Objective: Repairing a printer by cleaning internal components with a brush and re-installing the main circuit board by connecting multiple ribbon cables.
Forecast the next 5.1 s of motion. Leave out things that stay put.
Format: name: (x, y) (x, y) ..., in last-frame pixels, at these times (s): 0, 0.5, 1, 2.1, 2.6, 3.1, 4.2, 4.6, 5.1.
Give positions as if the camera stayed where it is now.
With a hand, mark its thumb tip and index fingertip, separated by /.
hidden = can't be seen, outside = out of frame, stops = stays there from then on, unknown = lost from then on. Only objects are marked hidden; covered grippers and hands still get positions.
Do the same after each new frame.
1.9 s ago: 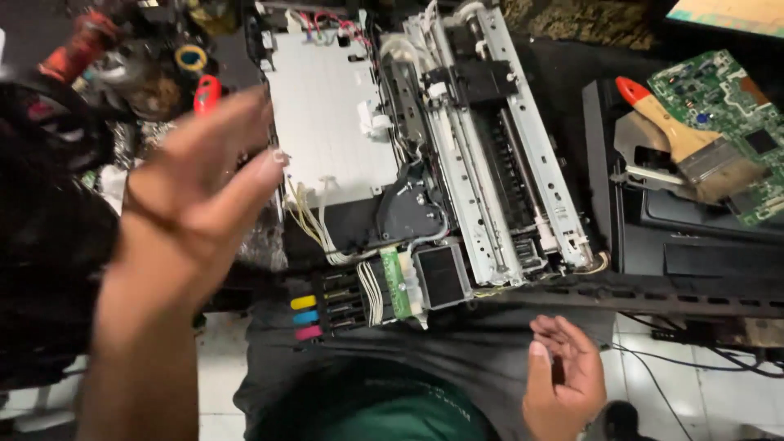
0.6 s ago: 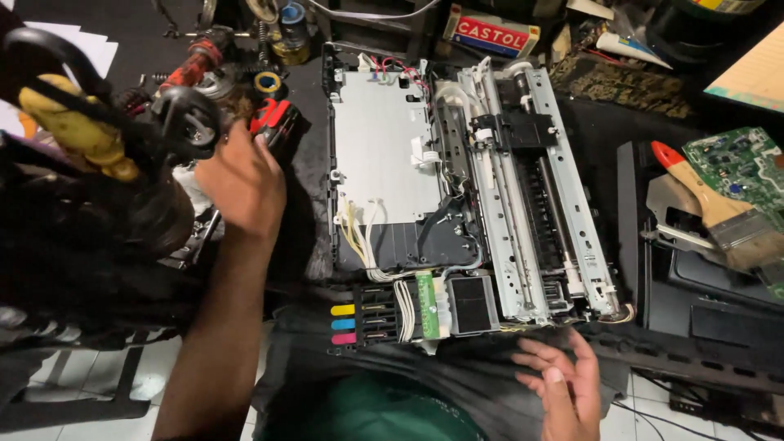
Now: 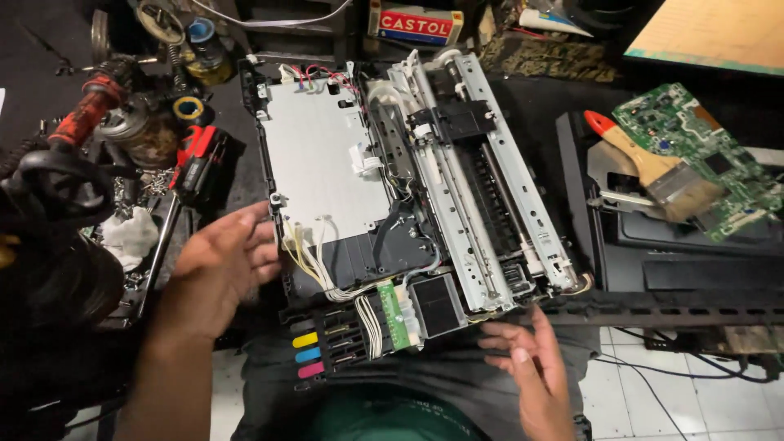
open printer chassis: (410, 202) (398, 219) (375, 243) (389, 228) (385, 216) (391, 211) (420, 224) (410, 219) (404, 209)
left hand: (245, 214)/(269, 205) (273, 264)/(274, 246) (275, 315)/(277, 294) (331, 341)/(323, 336) (312, 342)/(300, 342) (331, 334)/(319, 319) (333, 327)/(347, 345) (344, 331)/(357, 354) (252, 368)/(268, 362)
right hand: (519, 347)/(531, 300) (528, 358)/(538, 311) (522, 360)/(531, 321) (570, 305)/(528, 258) (552, 284)/(520, 253) (494, 419)/(503, 312) (559, 374)/(564, 361) (570, 359)/(580, 364) (567, 352)/(605, 299)

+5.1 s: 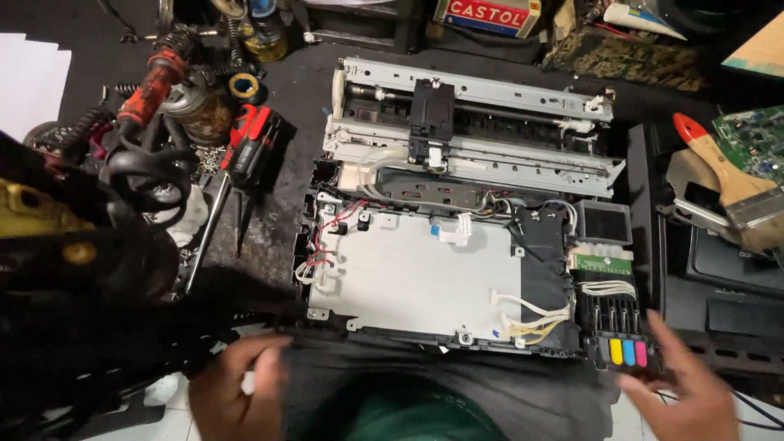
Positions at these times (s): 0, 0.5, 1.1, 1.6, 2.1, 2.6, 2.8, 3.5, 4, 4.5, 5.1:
wooden paintbrush with red tip: (735, 184) (735, 184) (735, 184) (735, 184) (735, 184) (735, 184) (735, 184) (735, 184) (735, 184) (726, 171) (607, 166)
left hand: (289, 352)/(304, 348) (222, 281)/(281, 196) (239, 270)/(303, 188) (311, 225)/(308, 148) (316, 218)/(308, 148) (319, 216)/(311, 148) (318, 216)/(310, 147) (317, 216)/(307, 148) (316, 219)/(306, 151) (312, 219)/(304, 151) (318, 217)/(309, 150)
right hand: (609, 379)/(657, 329) (619, 319)/(641, 243) (739, 352)/(655, 230) outside (691, 162)/(727, 114) (545, 299)/(560, 200) (563, 295)/(550, 210) (558, 296)/(541, 207) (615, 275)/(590, 179) (702, 178)/(731, 151) (570, 175)/(574, 148)

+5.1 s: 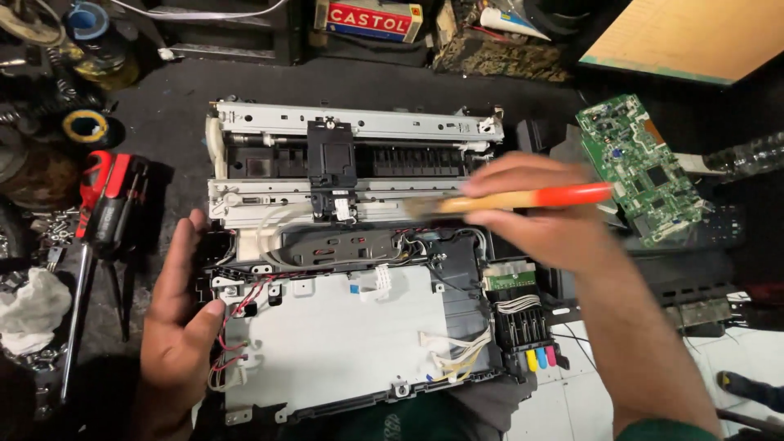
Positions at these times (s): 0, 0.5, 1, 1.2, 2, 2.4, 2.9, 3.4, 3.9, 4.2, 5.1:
wooden paintbrush with red tip: (502, 201) (631, 218) (642, 244) (568, 211) hidden hidden (523, 209) (523, 209) (523, 209) (523, 209) hidden
green main circuit board: (639, 165) (639, 165) (639, 165) (639, 165) (639, 165) (644, 156) (643, 159) (658, 163) (665, 169) (676, 157) (550, 318)
left hand: (217, 299)/(187, 223) (217, 299)/(189, 223) (187, 360)/(181, 243) (222, 342)/(196, 241) (210, 317)/(185, 232) (218, 318)/(190, 233) (222, 323)/(193, 236) (215, 326)/(185, 238) (211, 327)/(181, 236) (206, 318)/(180, 235) (188, 435)/(92, 326)
right hand: (472, 214)/(472, 191) (625, 211)/(627, 204) (633, 202)/(632, 164) (553, 213)/(566, 173) (648, 167)/(692, 122) (599, 183)/(664, 128) (603, 177)/(673, 126) (612, 197)/(670, 128) (618, 205)/(684, 124) (622, 211)/(701, 115) (554, 375)/(601, 222)

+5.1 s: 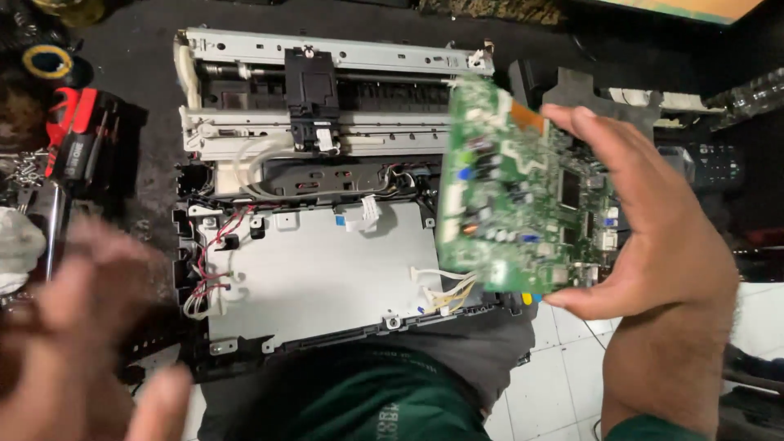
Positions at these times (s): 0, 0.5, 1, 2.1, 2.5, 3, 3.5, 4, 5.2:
green main circuit board: (527, 196) (313, 238) (283, 159) (251, 157) (269, 172) (410, 208) (255, 195) (285, 175) (330, 165)
white and yellow wire bundle: (443, 290) (443, 290) (443, 290) (536, 308) (538, 336) (514, 353) (486, 326) stops
left hand: (158, 346)/(40, 222) (213, 333)/(201, 277) (185, 294)/(189, 212) (95, 291)/(124, 304) (87, 339)/(81, 205) (283, 295)/(259, 303) (92, 310)/(50, 319) (228, 289)/(184, 267) (205, 270)/(210, 263)
right hand: (540, 294)/(583, 109) (412, 382)/(380, 198) (479, 327)/(503, 243) (521, 302)/(528, 273) (511, 382)/(491, 328) (498, 365)/(498, 306) (585, 349)/(584, 310) (554, 231)/(534, 172) (432, 342)/(417, 330)

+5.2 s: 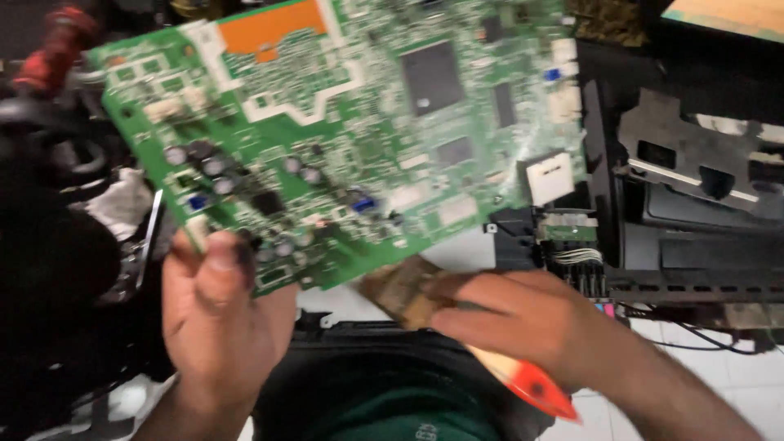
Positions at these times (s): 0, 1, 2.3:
wooden paintbrush with red tip: (466, 333) (450, 265) (653, 293)
green main circuit board: (349, 135) (399, 115) hidden
left hand: (219, 240)/(228, 234) (287, 212)/(311, 217) unknown
right hand: (458, 329)/(442, 314) (403, 222)/(386, 231) (593, 318)/(574, 286)

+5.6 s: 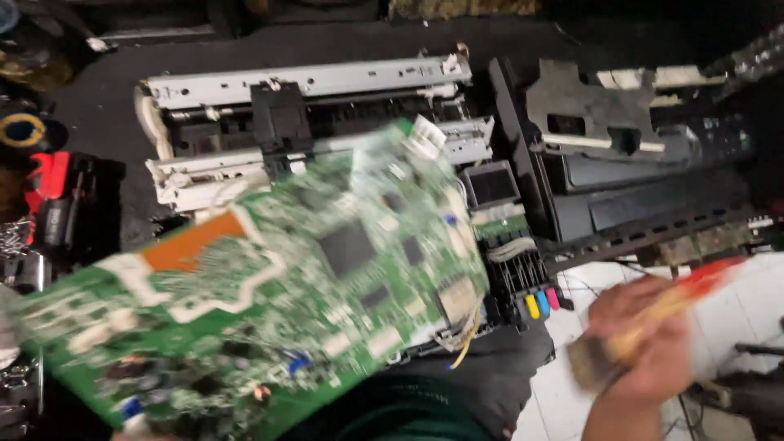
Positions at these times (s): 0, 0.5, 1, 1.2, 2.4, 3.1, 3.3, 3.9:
open printer chassis: (331, 190) (363, 188) (317, 182) (328, 204) stops
wooden paintbrush with red tip: (643, 325) (559, 340) (564, 335) (569, 268) hidden hidden hidden hidden
green main circuit board: hidden (373, 287) (262, 256) (248, 251) (357, 341) (337, 310) (326, 307) (329, 304)
white and yellow wire bundle: (463, 333) (463, 333) (463, 333) (463, 333) (486, 303) (450, 342) (440, 342) (430, 350)
right hand: (645, 322)/(645, 327) (514, 324)/(560, 269) (526, 337)/(534, 246) (552, 270)/(553, 222) (500, 279)/(496, 227) (450, 357)/(437, 308) (432, 365)/(428, 319) (439, 362)/(422, 317)

